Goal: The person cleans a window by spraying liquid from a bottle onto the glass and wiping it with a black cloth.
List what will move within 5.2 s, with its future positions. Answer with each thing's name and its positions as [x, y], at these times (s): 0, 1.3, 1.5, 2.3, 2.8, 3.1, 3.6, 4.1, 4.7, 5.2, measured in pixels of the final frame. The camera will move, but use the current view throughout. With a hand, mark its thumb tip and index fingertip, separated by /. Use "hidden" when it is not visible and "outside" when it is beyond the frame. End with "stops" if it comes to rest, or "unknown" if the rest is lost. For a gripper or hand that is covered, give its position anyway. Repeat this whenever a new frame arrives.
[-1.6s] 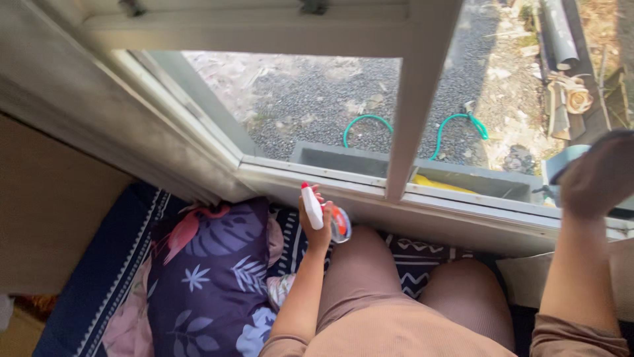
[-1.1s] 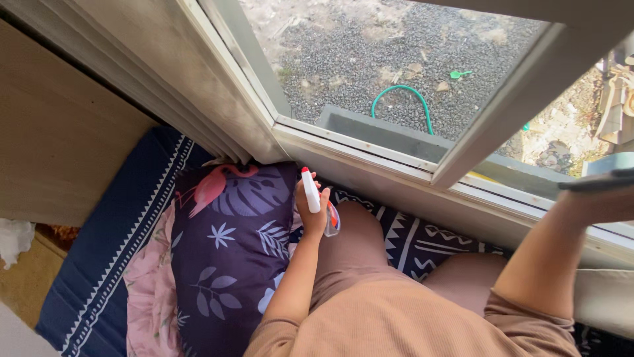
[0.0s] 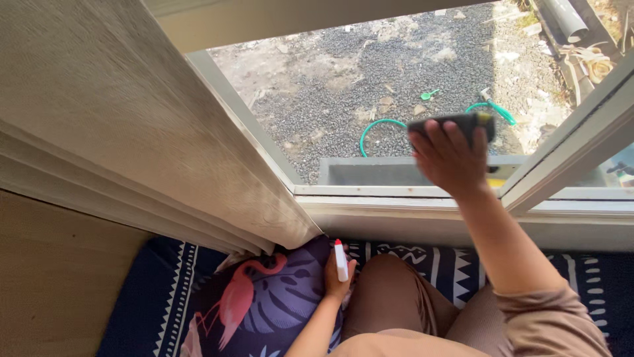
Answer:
clear spray bottle with white and red trigger: [343, 264] [328, 268] [327, 265] [331, 257] [328, 261] [329, 263] [325, 268] [330, 265] stops
black cloth with yellow trim: [454, 129] [368, 52] [312, 53] [321, 165] [312, 156] [369, 163] [370, 156] [555, 82] [590, 61] [624, 70]
left hand: [355, 261]/[344, 248] [337, 272]/[329, 257] [333, 268]/[315, 247] [332, 252]/[292, 235] [328, 257]/[287, 240] [330, 260]/[292, 243] [327, 262]/[291, 242] [332, 261]/[299, 237] stops
right hand: [416, 149]/[419, 126] [323, 85]/[330, 40] [267, 91]/[259, 62] [319, 183]/[292, 174] [310, 171]/[291, 160] [366, 178]/[348, 169] [356, 174]/[356, 162] [485, 111]/[511, 72] [625, 54]/[631, 19] outside

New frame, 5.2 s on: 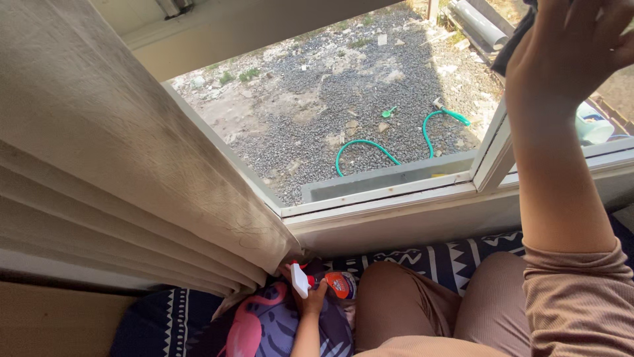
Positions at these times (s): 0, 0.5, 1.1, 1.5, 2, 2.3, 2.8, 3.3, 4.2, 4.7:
clear spray bottle with white and red trigger: [327, 284] [325, 285] [329, 290] [329, 284] [322, 287] [327, 278] [299, 255] [303, 259] [316, 270] [347, 281]
black cloth with yellow trim: [515, 45] [533, 13] outside [446, 69] [351, 116] [405, 120] [375, 161] [311, 168] [293, 195] [393, 188]
beige pleated curtain: [129, 188] [129, 188] [129, 188] [129, 188] [129, 188] [129, 188] [157, 219] [124, 232] [154, 219] [160, 216]
left hand: [327, 279]/[286, 263] [324, 283]/[285, 266] [328, 283]/[290, 265] [329, 282]/[293, 260] [331, 285]/[294, 257] [339, 282]/[314, 253] [295, 248]/[270, 226] [285, 251]/[264, 228] [311, 268]/[283, 249] [347, 267]/[343, 241]

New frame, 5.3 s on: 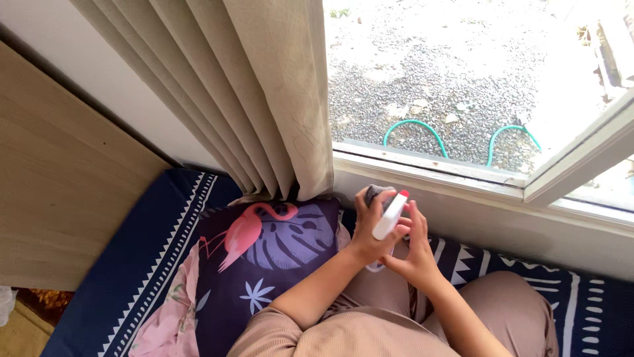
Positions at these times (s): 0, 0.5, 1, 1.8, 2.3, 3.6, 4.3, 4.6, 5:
clear spray bottle with white and red trigger: [384, 230] [419, 237] [437, 181] [526, 239] [455, 255] [399, 251] [325, 187] [324, 180] [323, 182]
black cloth with yellow trim: [377, 195] [355, 188] [311, 187] [324, 196] [319, 201] [422, 207] [503, 190] [501, 185] [506, 175]
beige pleated curtain: [253, 89] [253, 89] [227, 93] [237, 75] [224, 96] [260, 97] [230, 79] [212, 62] [189, 47]
left hand: [405, 228]/[390, 193] [364, 201]/[353, 165] [316, 176]/[303, 158] [331, 189]/[319, 170] [326, 193]/[312, 174] [405, 264]/[403, 228] [335, 178]/[323, 153] [332, 177]/[333, 151] [326, 173]/[298, 131]
right hand: [382, 256]/[408, 203] [420, 216]/[428, 182] [445, 160]/[463, 124] [556, 240]/[592, 213] [461, 243]/[467, 221] [392, 248]/[412, 213] [507, 198]/[528, 189] [500, 181]/[533, 191] [506, 172]/[541, 186]

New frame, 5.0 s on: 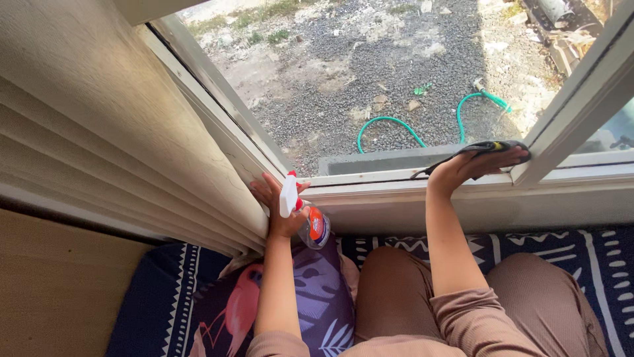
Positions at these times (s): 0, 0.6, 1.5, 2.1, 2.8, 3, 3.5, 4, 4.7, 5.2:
clear spray bottle with white and red trigger: [306, 215] [307, 215] [305, 238] [310, 239] [309, 239] [310, 236] [316, 235] [331, 241] stops
black cloth with yellow trim: [480, 152] [551, 13] outside [307, 43] [255, 59] [258, 66] [333, 165] [380, 53] [474, 91] [368, 105]
beige pleated curtain: [124, 139] [135, 137] [120, 139] [138, 144] [157, 142] [156, 150] [178, 159] [210, 146] [163, 131] [159, 131]
left hand: [307, 205]/[264, 175] [309, 205]/[267, 174] [298, 229]/[297, 220] [301, 235]/[300, 219] [299, 235]/[287, 214] [300, 233]/[299, 216] [308, 233]/[305, 214] [327, 242]/[316, 213] [323, 241]/[311, 213] [327, 238]/[312, 207]
right hand: [479, 149]/[518, 152] [528, 34]/[603, 0] outside [257, 26]/outside [215, 55]/[197, 29] [240, 82]/[219, 60] [327, 177]/[304, 170] [364, 70]/[363, 75] [448, 106]/[454, 78] [347, 124]/[338, 113]

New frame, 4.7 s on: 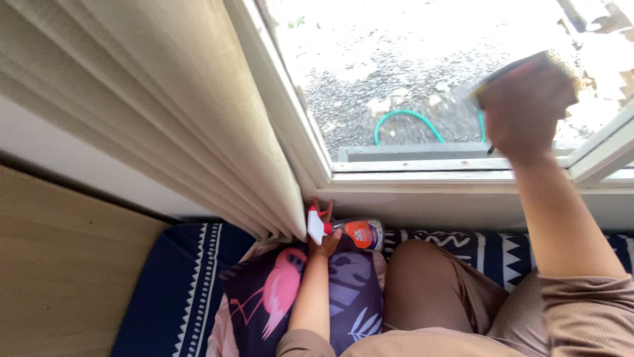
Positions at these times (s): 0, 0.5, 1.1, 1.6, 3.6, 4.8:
clear spray bottle with white and red trigger: [347, 231] [348, 228] [342, 216] [344, 214] [344, 214] [349, 216]
black cloth with yellow trim: [523, 79] [412, 90] [466, 89] [484, 128] outside [562, 39]
beige pleated curtain: [188, 109] [186, 108] [200, 139] [224, 155] [197, 125] [198, 122]
left hand: [341, 231]/[330, 202] [347, 227]/[334, 196] [341, 214]/[318, 180] [344, 209]/[324, 178] [341, 209]/[321, 178] [347, 212]/[327, 182]
right hand: [492, 95]/[502, 65] [388, 108]/[381, 96] [436, 111]/[450, 83] [453, 146]/[456, 139] [569, 20]/outside outside

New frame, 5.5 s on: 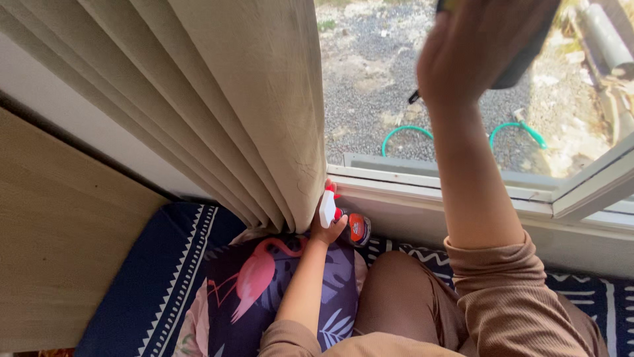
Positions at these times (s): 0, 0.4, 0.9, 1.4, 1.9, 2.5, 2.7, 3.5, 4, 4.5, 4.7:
black cloth with yellow trim: [515, 50] [449, 120] [440, 118] [593, 97] [542, 156] [451, 137] [448, 160] [372, 154] [432, 47] [388, 155] [388, 149]
beige pleated curtain: [228, 104] [226, 117] [235, 125] [230, 112] [222, 115] [228, 120] [241, 120] [235, 119] [229, 98] [236, 100] [240, 95]
left hand: [342, 217]/[329, 184] [343, 219]/[328, 185] [346, 217]/[333, 184] [345, 215]/[333, 184] [342, 215]/[327, 180] [341, 216]/[329, 186] [341, 218]/[333, 191] [340, 225]/[333, 197] stops
right hand: [449, 16]/outside [420, 130]/[405, 115] [415, 130]/[410, 117] [532, 114]/[573, 80] [503, 165]/[535, 147] [427, 149]/[439, 126] [430, 171]/[418, 155] [361, 169]/[338, 158] [395, 70]/[386, 56] [374, 168]/[347, 158] [372, 162]/[344, 153]

